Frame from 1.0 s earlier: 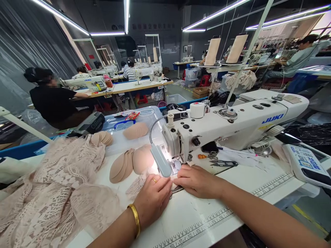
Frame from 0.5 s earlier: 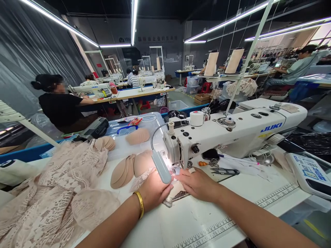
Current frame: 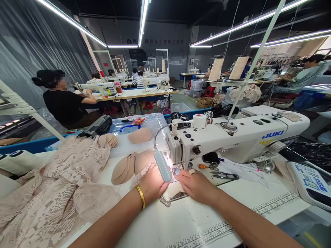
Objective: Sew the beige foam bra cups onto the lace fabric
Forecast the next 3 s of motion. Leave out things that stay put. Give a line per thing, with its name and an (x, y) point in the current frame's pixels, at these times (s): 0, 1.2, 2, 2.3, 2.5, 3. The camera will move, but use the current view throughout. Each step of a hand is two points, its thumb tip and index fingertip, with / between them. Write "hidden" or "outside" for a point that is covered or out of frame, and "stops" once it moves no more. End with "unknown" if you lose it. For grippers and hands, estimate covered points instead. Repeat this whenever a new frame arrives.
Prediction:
beige foam bra cup with lace cover: (154, 172) (148, 227) (157, 239) (156, 235) (158, 233) (168, 220)
left hand: (169, 179)/(173, 177) (138, 229)/(148, 222) (148, 218)/(152, 206) (151, 219)/(154, 205) (152, 218)/(154, 204) (157, 212)/(163, 202)
right hand: (185, 181)/(177, 182) outside/(164, 212) (173, 214)/(172, 198) (171, 222)/(172, 194) (167, 226)/(173, 192) (172, 218)/(179, 186)

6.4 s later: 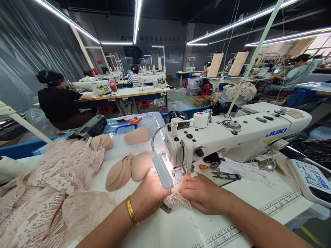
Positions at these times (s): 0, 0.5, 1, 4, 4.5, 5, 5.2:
beige foam bra cup with lace cover: hidden (174, 188) (173, 185) (168, 181) (168, 180) (160, 169) (161, 160)

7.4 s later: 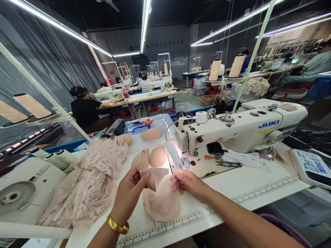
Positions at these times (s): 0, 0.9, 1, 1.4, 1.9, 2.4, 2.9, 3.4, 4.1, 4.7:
beige foam bra cup with lace cover: (162, 196) (153, 169) (159, 173) (167, 173) (169, 172) (168, 168) (167, 161) (166, 159) (163, 179) (162, 201)
left hand: (149, 171)/(147, 172) (151, 182)/(152, 187) (160, 189)/(159, 193) (173, 176)/(176, 181) (175, 174)/(179, 177) (180, 171)/(180, 174) (180, 168)/(183, 167) (179, 165)/(183, 165) (151, 178)/(155, 174) (163, 192)/(165, 182)
right hand: (175, 173)/(172, 181) (179, 178)/(172, 183) (178, 179)/(177, 186) (189, 172)/(183, 175) (191, 170)/(184, 173) (193, 171)/(188, 173) (194, 170)/(187, 171) (195, 169)/(189, 171) (175, 183)/(175, 171) (177, 210)/(171, 193)

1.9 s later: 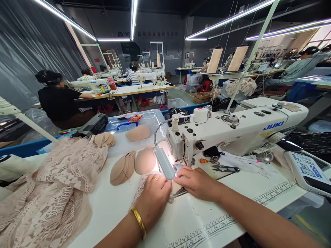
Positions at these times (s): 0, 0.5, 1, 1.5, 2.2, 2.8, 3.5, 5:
beige foam bra cup with lace cover: (158, 183) (157, 178) (156, 169) (155, 166) (149, 197) (146, 237) (159, 222) (186, 212)
left hand: (166, 185)/(170, 188) (171, 182)/(171, 185) (172, 177)/(175, 176) (170, 173)/(175, 173) (133, 197)/(140, 190) (148, 226)/(152, 203) (146, 211)/(151, 197) (167, 217)/(178, 212)
right hand: (185, 180)/(177, 183) (186, 180)/(181, 182) (188, 179)/(180, 180) (189, 177)/(182, 180) (166, 204)/(165, 184) outside/(159, 220) (172, 225)/(175, 187) (188, 181)/(180, 187)

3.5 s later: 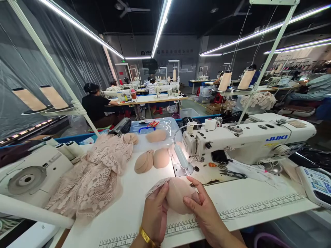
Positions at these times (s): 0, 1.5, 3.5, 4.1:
beige foam bra cup with lace cover: (176, 194) (195, 199) (189, 184) (187, 177)
left hand: (169, 182)/(170, 178) (179, 201)/(188, 199) (186, 180)/(184, 179) (183, 173)/(185, 174)
right hand: (186, 195)/(187, 177) (198, 176)/(191, 180) (202, 175)/(200, 180) (200, 166)/(195, 168)

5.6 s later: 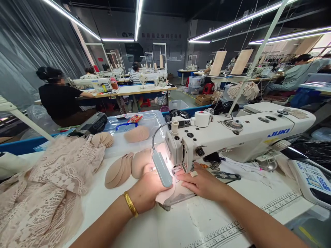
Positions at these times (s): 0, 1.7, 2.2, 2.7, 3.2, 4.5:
beige foam bra cup with lace cover: (167, 185) (166, 182) (164, 177) (167, 179) (163, 173) (152, 159)
right hand: (183, 183)/(179, 183) (188, 175)/(184, 175) (187, 183)/(181, 186) (189, 188)/(189, 196) (186, 179)/(179, 181) (185, 180)/(179, 182)

